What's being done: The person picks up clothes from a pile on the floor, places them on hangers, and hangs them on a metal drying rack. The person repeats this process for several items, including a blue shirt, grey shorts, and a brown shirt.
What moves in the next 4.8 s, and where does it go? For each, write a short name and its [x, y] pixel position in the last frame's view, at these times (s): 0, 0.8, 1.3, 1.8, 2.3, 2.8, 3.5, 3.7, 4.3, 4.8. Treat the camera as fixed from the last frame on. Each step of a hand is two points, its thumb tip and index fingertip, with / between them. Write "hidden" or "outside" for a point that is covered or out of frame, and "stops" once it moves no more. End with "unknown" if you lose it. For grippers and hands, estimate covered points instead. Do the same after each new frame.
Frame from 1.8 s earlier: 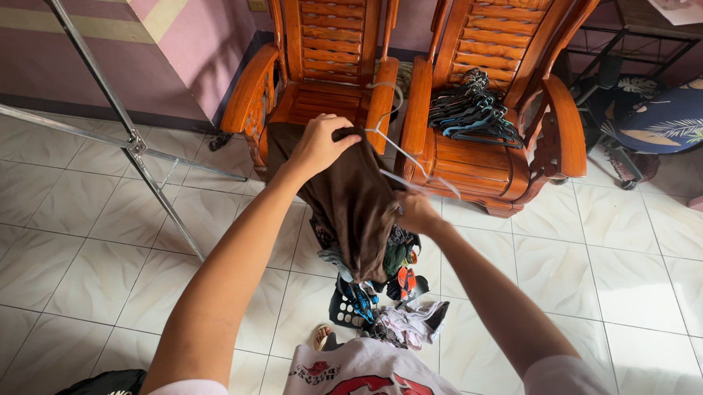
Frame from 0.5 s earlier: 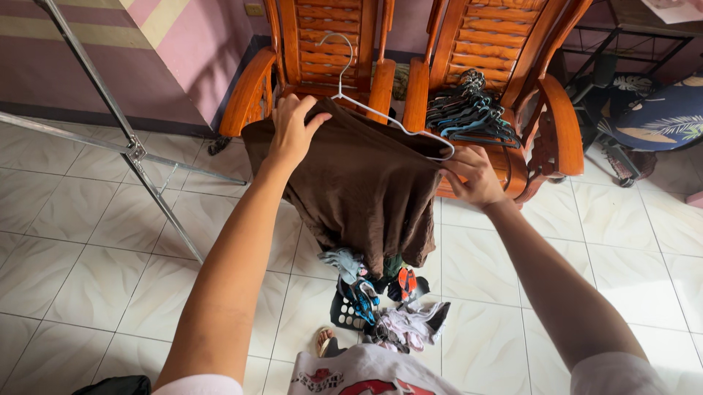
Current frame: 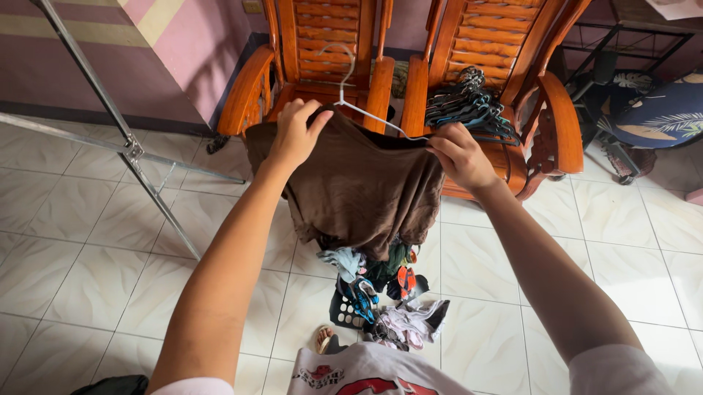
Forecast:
brown shirt: [362, 184] [365, 188] [364, 186] [366, 196] [373, 200] [371, 205] [374, 206] [377, 204] [367, 187] [367, 187]
white wire hanger: [346, 114] [358, 116] [381, 122] [383, 134] [398, 134] [397, 147] [407, 145] [400, 138] [365, 120] [356, 118]
left hand: [331, 114]/[320, 105] [341, 110]/[332, 108] [326, 139]/[311, 134] [331, 158]/[327, 162] [344, 149]/[335, 148] [343, 173]/[319, 171] [324, 138]/[320, 135] [356, 149]/[351, 144] [321, 129]/[318, 128] [312, 127]/[309, 126]
right hand: [427, 149]/[429, 142] [408, 132]/[417, 129] [432, 130]/[437, 133] [429, 136]/[432, 133] [420, 133]/[418, 126] [413, 145]/[404, 138] [426, 139]/[417, 131] [411, 134]/[406, 126] [475, 141]/[478, 137] [467, 144]/[471, 131]

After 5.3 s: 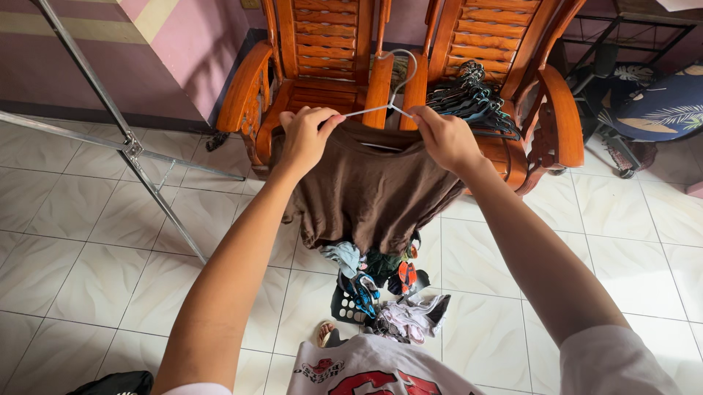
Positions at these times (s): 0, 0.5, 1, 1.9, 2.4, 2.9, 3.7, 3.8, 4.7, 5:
brown shirt: [368, 189] [381, 197] [367, 175] [364, 169] [372, 176] [384, 190] [329, 183] [309, 182] outside outside
white wire hanger: [389, 117] [392, 123] [371, 98] [341, 91] [375, 102] [389, 120] [302, 106] [272, 103] outside outside
left hand: [341, 117]/[338, 118] [343, 128]/[342, 118] [313, 107]/[300, 104] [290, 109]/[280, 105] [321, 107]/[316, 119] [331, 134]/[330, 119] [250, 133]/[241, 124] [221, 135]/[212, 130] outside outside
right hand: [419, 123]/[414, 113] [419, 121]/[410, 113] [447, 127]/[460, 125] [485, 127]/[480, 120] [420, 101]/[411, 96] [433, 124]/[426, 119] [344, 95]/[336, 89] [314, 91]/[307, 87] outside outside

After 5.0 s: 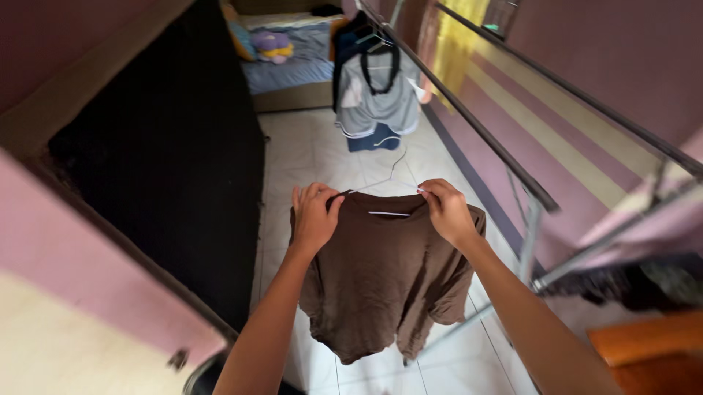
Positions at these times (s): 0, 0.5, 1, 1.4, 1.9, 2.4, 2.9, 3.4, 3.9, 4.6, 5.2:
brown shirt: [379, 269] [339, 192] [338, 161] [359, 146] [352, 121] [373, 132] [391, 133] [374, 102] [387, 79] hidden hidden
white wire hanger: [390, 189] [341, 135] [350, 117] [367, 93] [371, 65] [406, 88] [414, 96] [403, 61] hidden hidden hidden
left hand: [340, 197]/[335, 195] [302, 140]/[299, 140] [316, 113]/[316, 113] [353, 88]/[348, 76] [369, 55]/[372, 67] [395, 89]/[398, 91] [405, 93]/[406, 97] [397, 69]/[400, 59] [420, 97]/[433, 98] [441, 215]/[460, 232] outside
right hand: [425, 191]/[422, 188] [367, 132]/[365, 131] [358, 119]/[371, 133] [365, 96]/[367, 106] [368, 68]/[366, 73] [399, 80]/[399, 83] [412, 85]/[412, 89] [415, 87]/[416, 89] [428, 129]/[444, 130] [344, 304]/[355, 331] outside

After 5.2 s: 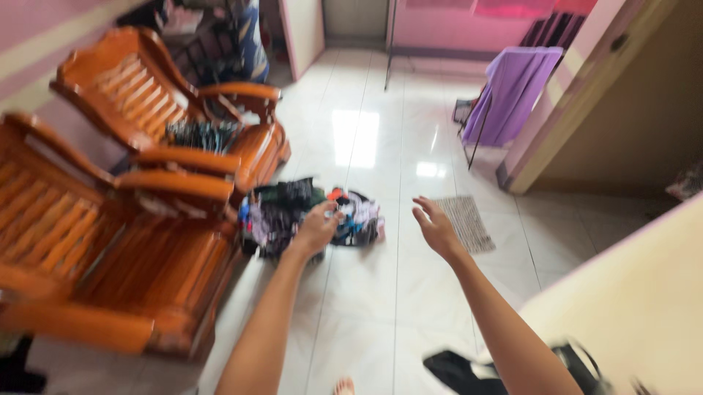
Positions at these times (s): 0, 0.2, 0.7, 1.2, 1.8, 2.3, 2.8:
left hand: [341, 209]/[336, 198] [364, 169]/[359, 160] [382, 94]/[379, 90] [342, 57]/[337, 57] [293, 53]/[284, 57] [319, 60]/[310, 68] [347, 56]/[337, 63]
right hand: [416, 204]/[416, 194] [436, 164]/[438, 155] [452, 86]/[452, 82] [389, 40]/[387, 38] [316, 22]/[308, 21] [310, 26]/[301, 29] [335, 24]/[325, 24]

